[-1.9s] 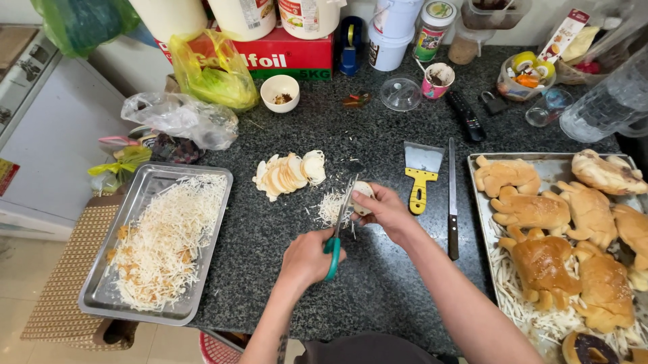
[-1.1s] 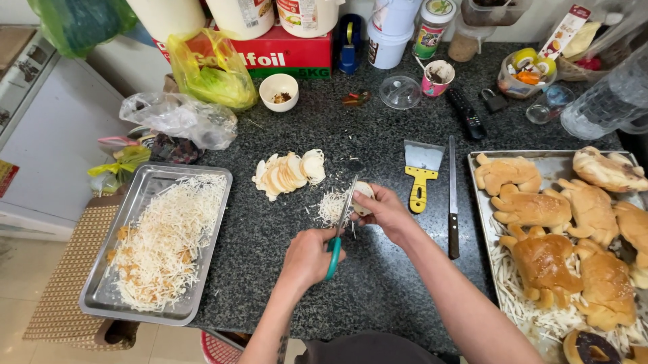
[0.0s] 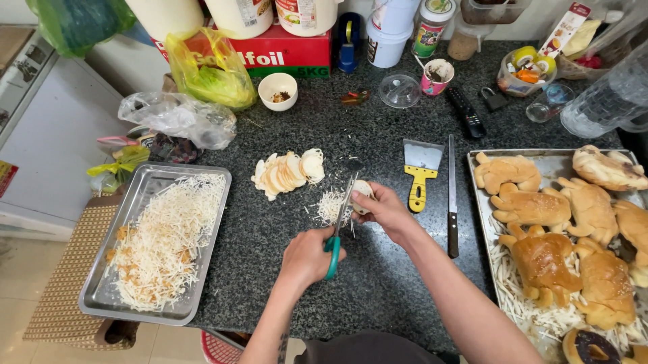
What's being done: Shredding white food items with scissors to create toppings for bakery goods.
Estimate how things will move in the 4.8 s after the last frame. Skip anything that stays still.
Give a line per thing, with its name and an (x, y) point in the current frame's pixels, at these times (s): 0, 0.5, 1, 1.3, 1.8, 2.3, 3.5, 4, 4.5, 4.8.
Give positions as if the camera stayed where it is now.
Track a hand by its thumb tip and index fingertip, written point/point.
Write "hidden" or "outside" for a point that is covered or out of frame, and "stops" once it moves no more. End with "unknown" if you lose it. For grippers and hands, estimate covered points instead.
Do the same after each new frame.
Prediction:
teal-handled scissors: (336, 227) (338, 229) (334, 228) (337, 226) (338, 227) (334, 225) (328, 216) (349, 222) stops
small stack of white bread slices: (361, 196) (362, 196) (365, 191) (363, 194) (364, 195) (369, 190) (416, 175) (397, 182) (382, 189) (375, 192)
left hand: (344, 255)/(339, 250) (347, 252)/(345, 235) (343, 251)/(339, 238) (344, 252)/(341, 239) (346, 252)/(344, 237) (342, 249)/(341, 241) (315, 235)/(309, 213) (366, 242)/(349, 230) (362, 246)/(352, 229) (357, 245)/(350, 230)
right hand: (351, 194)/(354, 195) (353, 192)/(355, 196) (356, 187)/(358, 188) (353, 191)/(355, 191) (354, 190)/(355, 192) (363, 186)/(365, 186) (412, 172)/(411, 170) (393, 181)/(392, 180) (377, 189)/(377, 189) (368, 192)/(369, 194)

